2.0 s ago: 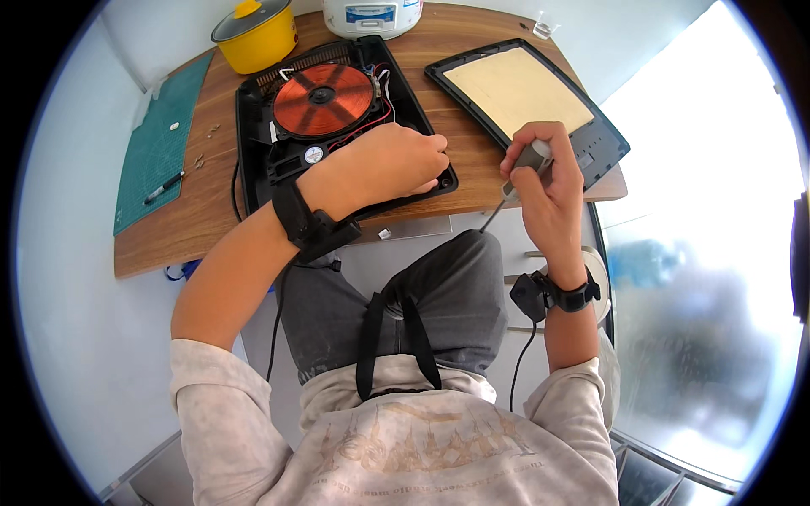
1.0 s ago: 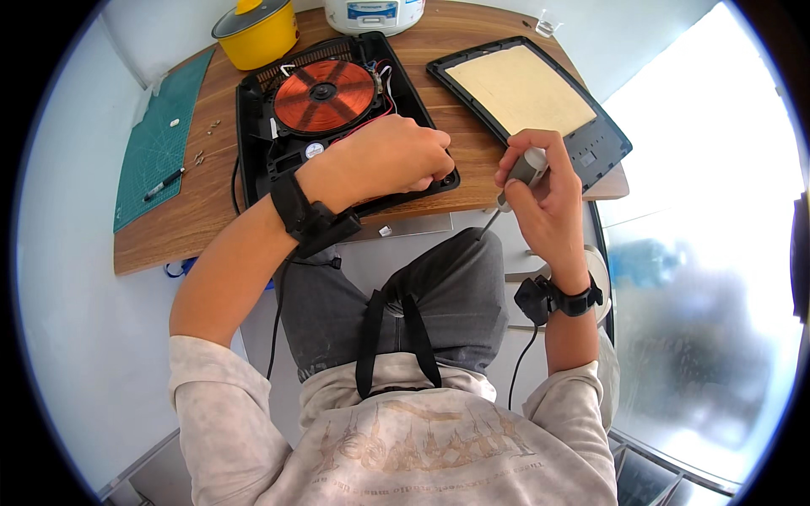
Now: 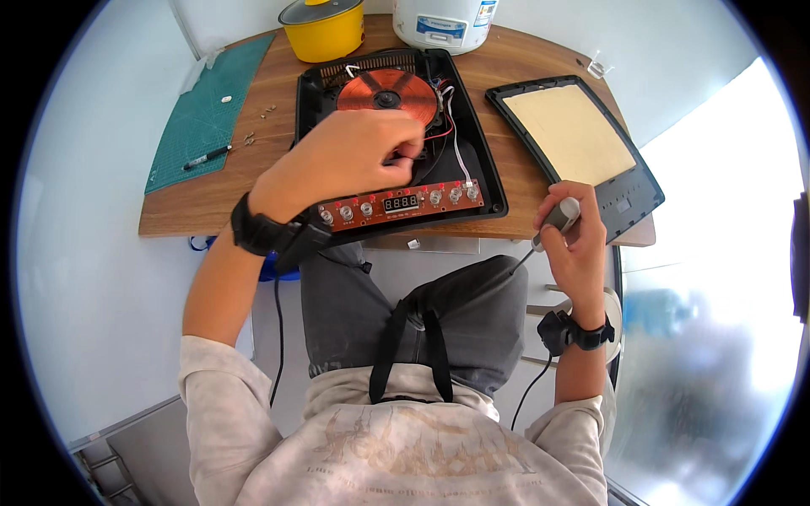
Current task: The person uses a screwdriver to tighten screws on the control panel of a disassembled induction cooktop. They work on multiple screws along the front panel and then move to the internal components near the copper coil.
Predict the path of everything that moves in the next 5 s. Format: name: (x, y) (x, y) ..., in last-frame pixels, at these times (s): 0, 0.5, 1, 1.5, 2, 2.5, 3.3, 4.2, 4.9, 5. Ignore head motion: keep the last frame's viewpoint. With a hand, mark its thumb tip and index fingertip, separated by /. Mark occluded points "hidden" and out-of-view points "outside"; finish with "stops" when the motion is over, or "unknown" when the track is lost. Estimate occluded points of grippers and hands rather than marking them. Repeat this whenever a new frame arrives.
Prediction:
screwdriver with grey and white handle: (548, 226) (538, 231) (527, 232) (526, 231) (519, 240) (524, 242) (554, 183) (359, 162) stops
left hand: (398, 162)/(397, 152) (253, 131)/(247, 129) (238, 130)/(236, 129) (241, 133)/(239, 133) (316, 221)/(317, 200) (334, 234)/(335, 192) (332, 232)/(326, 196) (341, 228)/(337, 195) stops
right hand: (547, 227)/(552, 193) (534, 235)/(534, 201) (526, 235)/(525, 202) (526, 236)/(525, 200) (513, 244)/(511, 212) (519, 246)/(513, 212) (580, 171)/(600, 142) (363, 158)/(366, 124) stops

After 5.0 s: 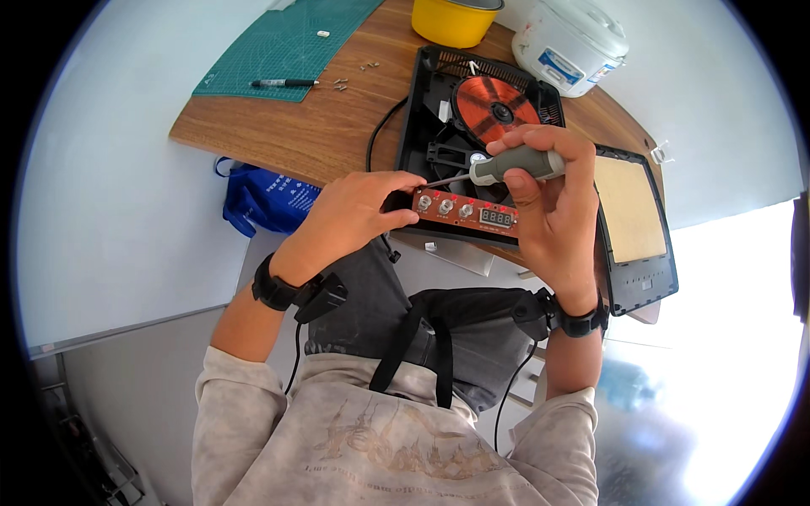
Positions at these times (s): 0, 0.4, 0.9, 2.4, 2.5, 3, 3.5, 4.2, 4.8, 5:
screwdriver with grey and white handle: (496, 168) (495, 183) (484, 163) (471, 138) (475, 142) (487, 146) (482, 150) (453, 133) (447, 134) (437, 138)
left hand: (414, 216)/(417, 184) (415, 216)/(416, 186) (415, 217)/(417, 184) (416, 217)/(418, 180) (417, 217)/(421, 178) (419, 217)/(424, 177) (417, 217)/(424, 178) (418, 216)/(420, 182) (413, 217)/(400, 185) (416, 217)/(402, 184)
right hand: (502, 170)/(524, 141) (506, 188)/(519, 158) (476, 154)/(514, 135) (454, 117)/(502, 94) (460, 117)/(511, 107) (468, 115)/(524, 120) (471, 117)/(527, 119) (437, 115)/(463, 85) (440, 124)/(452, 81) (437, 145)/(434, 101)

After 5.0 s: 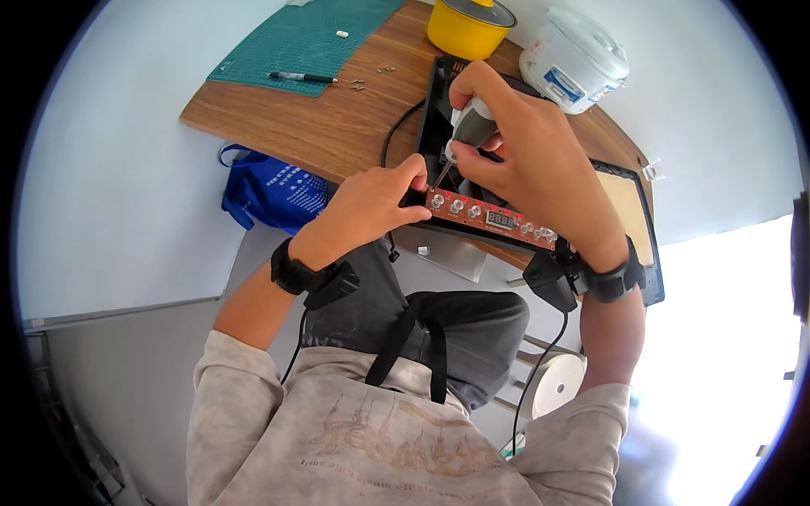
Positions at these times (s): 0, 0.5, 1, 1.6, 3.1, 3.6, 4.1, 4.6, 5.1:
screwdriver with grey and white handle: (462, 140) (465, 155) (466, 167) (483, 147) (507, 184) (502, 183) (490, 158) (485, 147) (482, 144)
right hand: (460, 146)/(464, 107) (461, 136)/(477, 114) (460, 154)/(484, 136) (484, 142)/(500, 109) (519, 181)/(536, 167) (510, 176)/(534, 169) (496, 143)/(524, 119) (481, 131)/(519, 111) (484, 133)/(510, 98)

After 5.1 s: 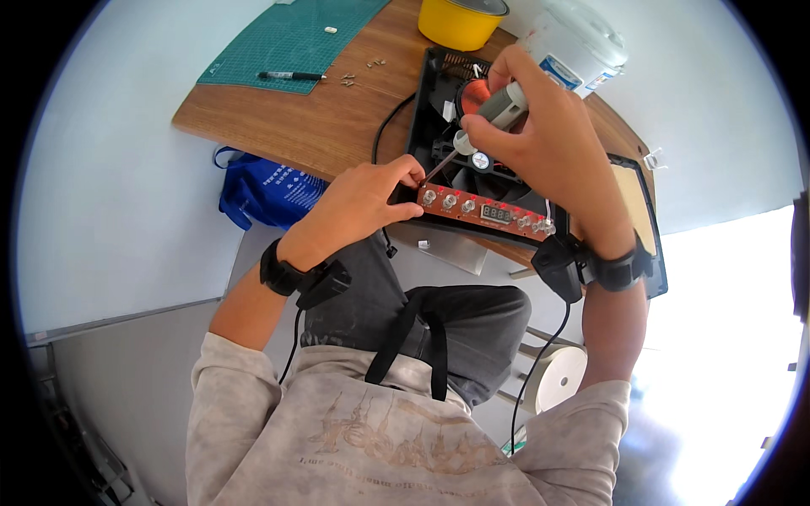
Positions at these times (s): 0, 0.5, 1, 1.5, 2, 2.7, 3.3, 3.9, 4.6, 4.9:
screwdriver with grey and white handle: (472, 137) (505, 172) (500, 175) (502, 177) (501, 176) (482, 171) (487, 163) (475, 150) (479, 138) (512, 157)
right hand: (474, 125)/(500, 88) (516, 162)/(539, 151) (513, 166)/(537, 155) (513, 168)/(538, 158) (513, 167)/(537, 158) (488, 151)/(516, 149) (496, 158)/(522, 122) (467, 117)/(503, 95) (485, 120)/(508, 89) (525, 154)/(550, 132)

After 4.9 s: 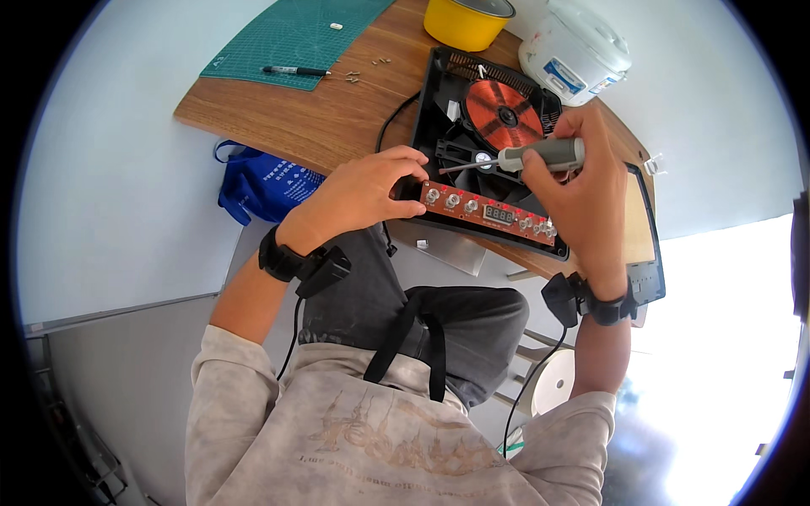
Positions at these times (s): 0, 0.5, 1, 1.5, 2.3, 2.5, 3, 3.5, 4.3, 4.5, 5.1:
screwdriver with grey and white handle: (518, 158) (514, 170) (511, 164) (497, 150) (499, 142) (498, 137) (500, 140) (541, 180) (554, 203) (551, 203) (548, 200)
left hand: (420, 211)/(416, 182) (422, 212)/(424, 180) (420, 212)/(425, 179) (421, 212)/(424, 180) (420, 212)/(424, 182) (420, 212)/(423, 181) (422, 212)/(424, 179) (419, 182)/(419, 177) stops
right hand: (531, 156)/(557, 134) (528, 173)/(555, 151) (526, 169)/(548, 142) (502, 138)/(522, 112) (508, 131)/(531, 106) (506, 131)/(523, 99) (506, 123)/(531, 104) (555, 165)/(578, 161) (567, 191)/(589, 189) (565, 190)/(587, 188) (561, 187)/(583, 185)

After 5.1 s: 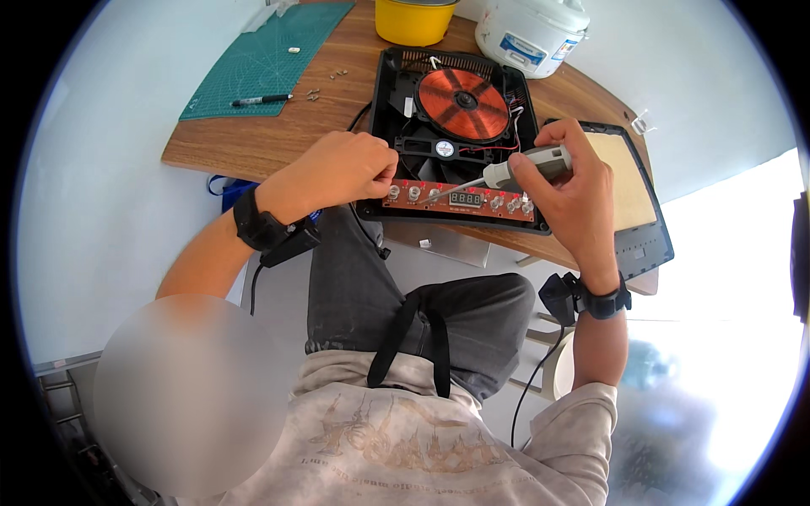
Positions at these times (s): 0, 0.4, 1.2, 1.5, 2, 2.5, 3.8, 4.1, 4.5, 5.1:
screwdriver with grey and white handle: (504, 173) (473, 153) (462, 159) (462, 165) (448, 172) (446, 166) (405, 129) (453, 136) (475, 158) (469, 166)
right hand: (514, 156)/(540, 150) (485, 151)/(511, 129) (475, 164)/(493, 137) (473, 171)/(490, 145) (447, 178)/(474, 161) (457, 167)/(466, 148) (451, 114)/(419, 120) (482, 133)/(478, 119) (490, 136)/(506, 150) (484, 144)/(498, 155)

